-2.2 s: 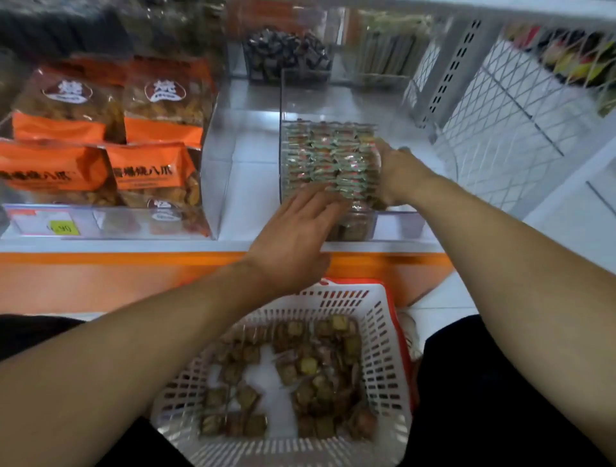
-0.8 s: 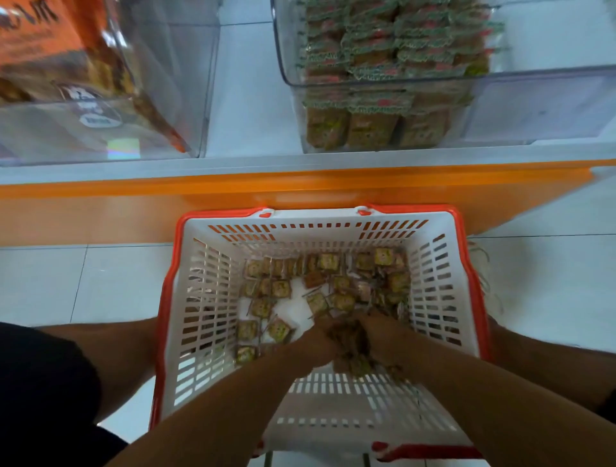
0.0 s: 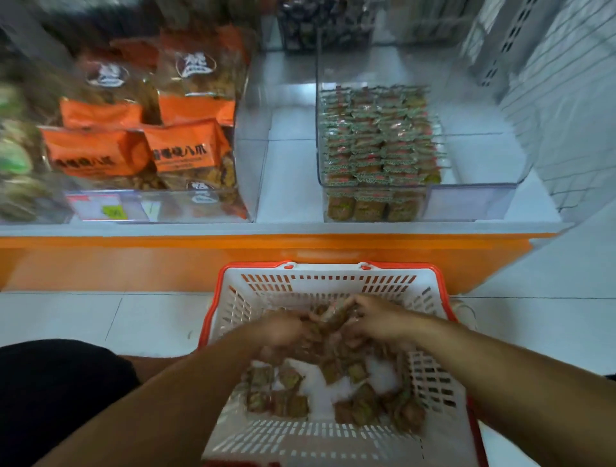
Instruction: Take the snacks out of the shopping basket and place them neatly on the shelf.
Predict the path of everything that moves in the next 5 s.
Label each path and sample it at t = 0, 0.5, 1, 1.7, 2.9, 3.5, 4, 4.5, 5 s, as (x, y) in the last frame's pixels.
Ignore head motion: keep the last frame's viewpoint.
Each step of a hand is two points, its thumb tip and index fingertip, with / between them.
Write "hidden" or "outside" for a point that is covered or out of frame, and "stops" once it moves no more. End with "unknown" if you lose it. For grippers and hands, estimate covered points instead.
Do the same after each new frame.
bunch of small wrapped snacks: (327, 325) (313, 249) (319, 154) (310, 193) (325, 170) (325, 167) (324, 175) (321, 169) (326, 161)
left hand: (320, 346)/(331, 335) (332, 216)/(346, 235) (305, 162)/(325, 161) (310, 158)/(343, 163) (331, 158)/(328, 165) (324, 169)/(316, 161) (327, 180)/(335, 183) (325, 164)/(336, 179) (321, 159)/(321, 159)
right hand: (337, 340)/(337, 316) (327, 274)/(322, 220) (340, 180)/(355, 78) (331, 218)/(305, 140) (370, 126)/(357, 159) (364, 153)/(337, 156) (358, 155)/(368, 113) (374, 142)/(352, 140) (372, 155)/(353, 114)

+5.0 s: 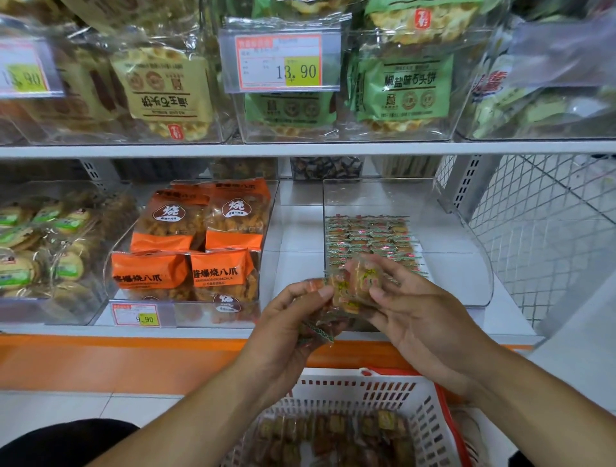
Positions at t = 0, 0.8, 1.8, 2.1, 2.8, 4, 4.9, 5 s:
bunch of small wrapped snacks: (337, 299) (339, 277) (358, 298) (356, 294) (347, 292) (357, 307) (352, 311) (350, 310)
small wrapped snack with yellow label: (367, 279) (421, 250) (423, 285) hidden hidden hidden hidden hidden
small wrapped snack with yellow label: hidden hidden hidden hidden (375, 283) (447, 275) (429, 294) (428, 294)
left hand: (333, 295)/(330, 288) (354, 266)/(338, 259) (372, 289)/(354, 283) (369, 280)/(356, 275) (348, 269)/(367, 267) (366, 268)/(374, 292) (363, 278)/(372, 300) (362, 276)/(370, 298)
right hand: (369, 292)/(354, 258) (416, 268)/(414, 227) (433, 300)/(429, 295) (384, 265)/(376, 268) (390, 293)/(376, 282) (443, 278)/(443, 264) (444, 304)/(440, 307) (444, 305)/(437, 305)

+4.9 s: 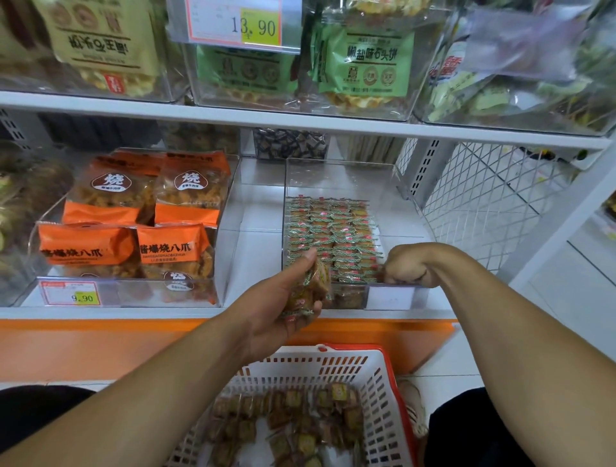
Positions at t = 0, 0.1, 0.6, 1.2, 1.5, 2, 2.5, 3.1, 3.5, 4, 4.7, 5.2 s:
bunch of small wrapped snacks: (308, 287) (307, 287) (309, 286) (316, 271) (313, 278) (312, 275) (311, 265) (300, 272) (300, 268) (289, 271) (299, 270) (340, 234)
left hand: (320, 254)/(328, 277) (319, 253)/(327, 275) (320, 251)/(330, 276) (289, 270)/(313, 255) (309, 265)/(292, 221) (283, 255)/(303, 249) (288, 241)/(311, 236) (288, 239)/(311, 255) (284, 247)/(288, 266) (244, 222)/(321, 254) (283, 227)/(324, 254) (314, 206)/(357, 231)
right hand: (395, 282)/(392, 285) (395, 283)/(389, 283) (386, 263)/(386, 262) (332, 272)/(330, 255) (325, 293)/(317, 239) (326, 293)/(318, 250) (313, 264)/(300, 266) (317, 262)/(307, 248) (283, 292)/(296, 240) (288, 298)/(282, 241) (284, 299)/(291, 228) (338, 245)/(338, 210)

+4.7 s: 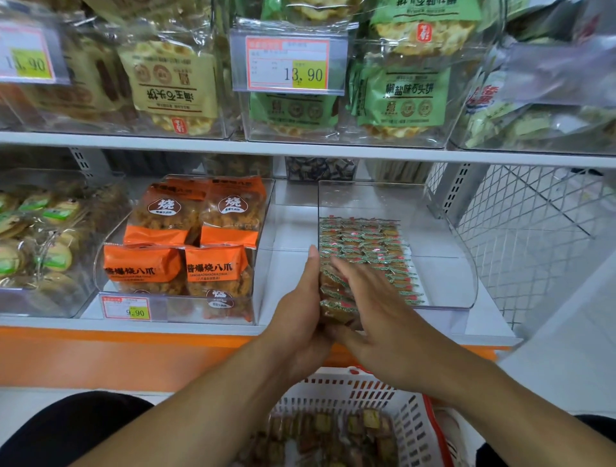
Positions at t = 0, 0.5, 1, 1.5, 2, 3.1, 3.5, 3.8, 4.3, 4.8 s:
bunch of small wrapped snacks: (337, 292) (376, 257) (405, 237) (403, 236) stops
bunch of small wrapped snacks: (303, 426) (303, 426) (303, 426) (303, 426) (303, 426) (303, 426) (303, 426) (303, 426) (283, 420) (284, 428)
left hand: (321, 249)/(360, 276) (351, 229)/(394, 253) (406, 318)/(385, 270) (400, 323)/(385, 278) (398, 328)/(385, 282) (370, 324)/(378, 283) (285, 437)/(289, 408) (273, 466)/(278, 436) (285, 455)/(270, 415) (279, 439)/(280, 436)
right hand: (323, 320)/(329, 251) (374, 267)/(374, 233) (410, 238)/(413, 222) (414, 245)/(411, 230) (413, 232)/(411, 231) (410, 216)/(402, 214) (335, 424)/(325, 424) (318, 454)/(311, 422) (302, 442)/(298, 416) (292, 455)/(289, 441)

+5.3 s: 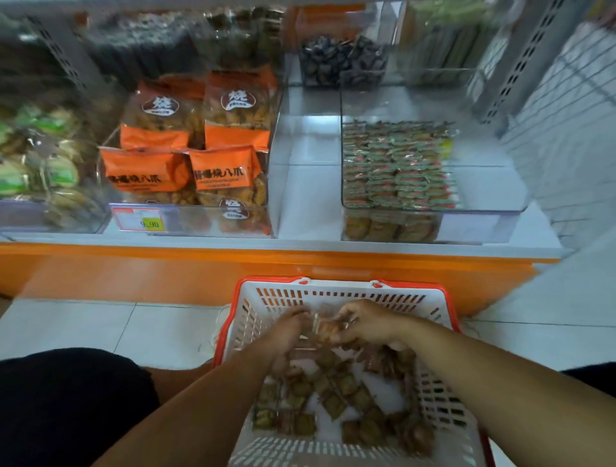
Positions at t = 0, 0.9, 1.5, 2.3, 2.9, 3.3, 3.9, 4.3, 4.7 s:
bunch of small wrapped snacks: (325, 329) (352, 246) (361, 161) (366, 182) (370, 182) (373, 173) (361, 175) (369, 177) (382, 166)
left hand: (312, 322)/(317, 311) (341, 220)/(367, 237) (382, 162)/(377, 152) (364, 192)/(377, 183) (374, 172)/(374, 181) (379, 147)/(393, 197) (385, 184)/(376, 169) (387, 189)/(378, 168) (390, 202)/(384, 156)
right hand: (331, 342)/(331, 324) (346, 241)/(334, 215) (385, 202)/(363, 131) (398, 183)/(374, 159) (408, 198)/(383, 178) (409, 180)/(399, 142) (398, 162)/(388, 138) (406, 154)/(391, 131) (424, 147)/(399, 127)

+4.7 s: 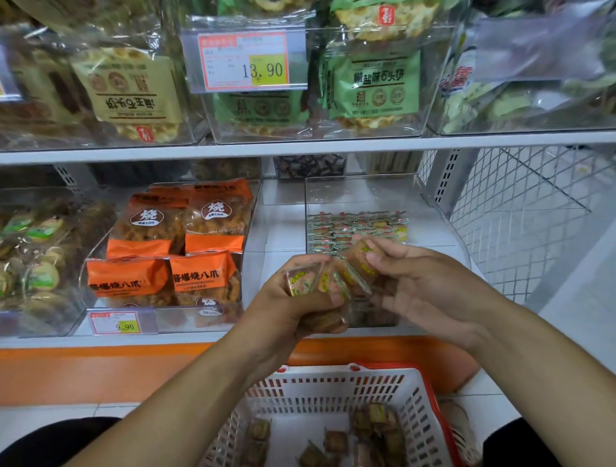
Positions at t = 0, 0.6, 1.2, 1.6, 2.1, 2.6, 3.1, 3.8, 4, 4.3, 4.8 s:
bunch of small wrapped snacks: (329, 287) (327, 280) (317, 285) (341, 277) (341, 277) (328, 269) (310, 265) (317, 266) (318, 267) (316, 270) (308, 266)
small wrapped snacks with yellow labels: (364, 258) (365, 270) (367, 261) (400, 236) (401, 239) stops
left hand: (345, 307)/(337, 265) (311, 259)/(325, 245) (335, 270)/(333, 252) (358, 270)/(357, 252) (362, 274)/(359, 257) (322, 254)/(342, 238) (301, 244)/(318, 233) (304, 254)/(317, 253) (311, 259)/(322, 255) (313, 264)/(320, 251) (302, 256)/(301, 242)
right hand: (367, 261)/(348, 240) (369, 277)/(348, 251) (362, 265)/(359, 241) (415, 239)/(400, 222) (398, 250)/(395, 220) (397, 229)/(394, 217) (328, 276)/(326, 262) (339, 274)/(334, 259) (351, 266)/(330, 246) (329, 276)/(328, 237) (329, 280)/(321, 270)

